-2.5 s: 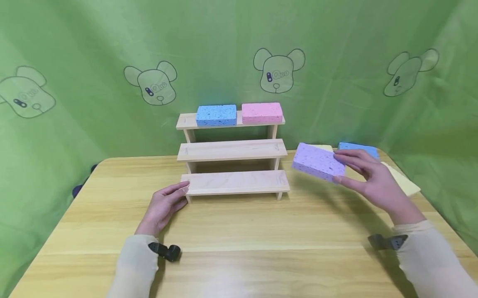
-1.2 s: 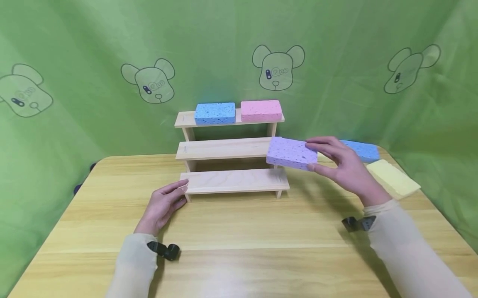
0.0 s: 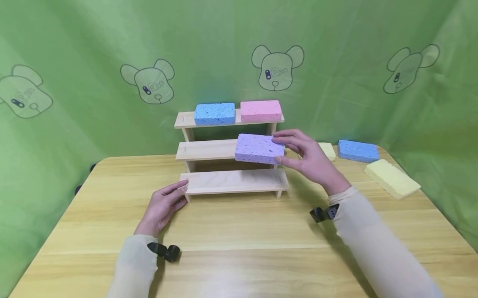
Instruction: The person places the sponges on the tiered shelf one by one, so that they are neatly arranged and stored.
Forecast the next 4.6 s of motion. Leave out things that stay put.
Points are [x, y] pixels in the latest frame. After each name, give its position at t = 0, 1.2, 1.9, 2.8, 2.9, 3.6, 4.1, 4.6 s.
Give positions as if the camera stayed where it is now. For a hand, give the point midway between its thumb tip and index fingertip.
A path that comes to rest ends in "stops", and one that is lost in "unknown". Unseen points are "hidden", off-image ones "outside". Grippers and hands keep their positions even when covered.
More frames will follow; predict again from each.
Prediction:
purple sponge: [260, 149] [237, 152] [221, 151] [215, 150] stops
right hand: [284, 150] [262, 152] [245, 149] [238, 146] [238, 147] [264, 151] [273, 155] [289, 157]

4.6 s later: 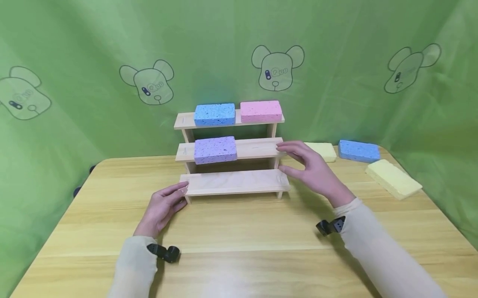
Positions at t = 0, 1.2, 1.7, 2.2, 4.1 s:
right hand: [289, 158] [336, 169] [353, 172] [374, 173] [420, 191]

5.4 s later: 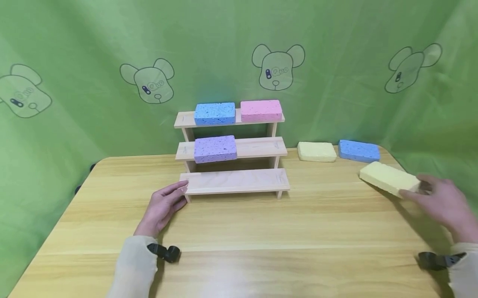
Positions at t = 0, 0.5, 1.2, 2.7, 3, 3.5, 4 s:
yellow sponge: [389, 180] [380, 172] [360, 169] [321, 160] [315, 157] [306, 155] [296, 150]
right hand: [420, 183] [410, 177] [391, 173] [352, 162] [346, 159] [338, 155] [326, 150]

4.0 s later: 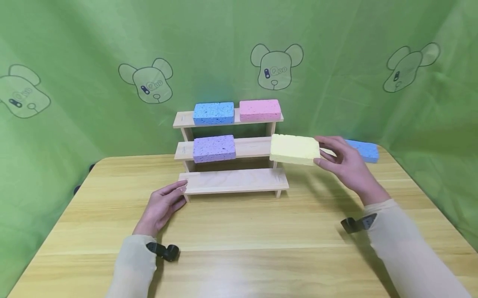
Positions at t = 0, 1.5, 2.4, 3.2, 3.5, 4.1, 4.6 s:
yellow sponge: [295, 150] [270, 145] [263, 145] stops
right hand: [325, 149] [300, 143] [294, 142] [311, 148] [318, 150] [331, 152] [339, 152]

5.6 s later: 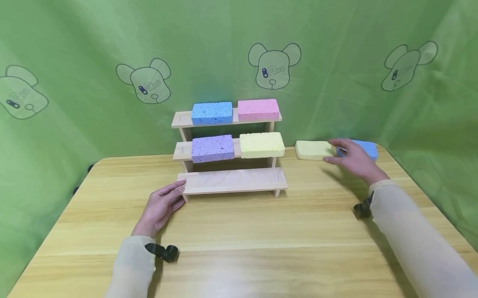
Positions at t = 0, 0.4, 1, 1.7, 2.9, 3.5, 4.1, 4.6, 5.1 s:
yellow sponge: [314, 150] [314, 150] [313, 150] [315, 152] [324, 159] [325, 168] [328, 174] [328, 178] [318, 183]
right hand: [336, 150] [333, 148] [333, 149] [335, 152] [346, 159] [348, 166] [352, 172] [351, 175] [342, 178]

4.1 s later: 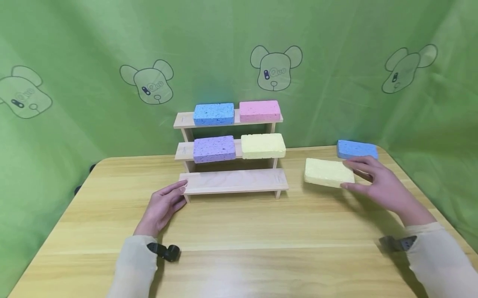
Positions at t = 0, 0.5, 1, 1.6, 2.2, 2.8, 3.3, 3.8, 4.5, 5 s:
yellow sponge: [329, 173] [328, 176] [318, 180] [307, 181] [299, 181] [288, 183] [282, 183] [272, 182] [258, 184] [245, 186]
right hand: [352, 173] [351, 176] [343, 179] [331, 180] [323, 180] [312, 181] [306, 181] [296, 180] [281, 181] [268, 184]

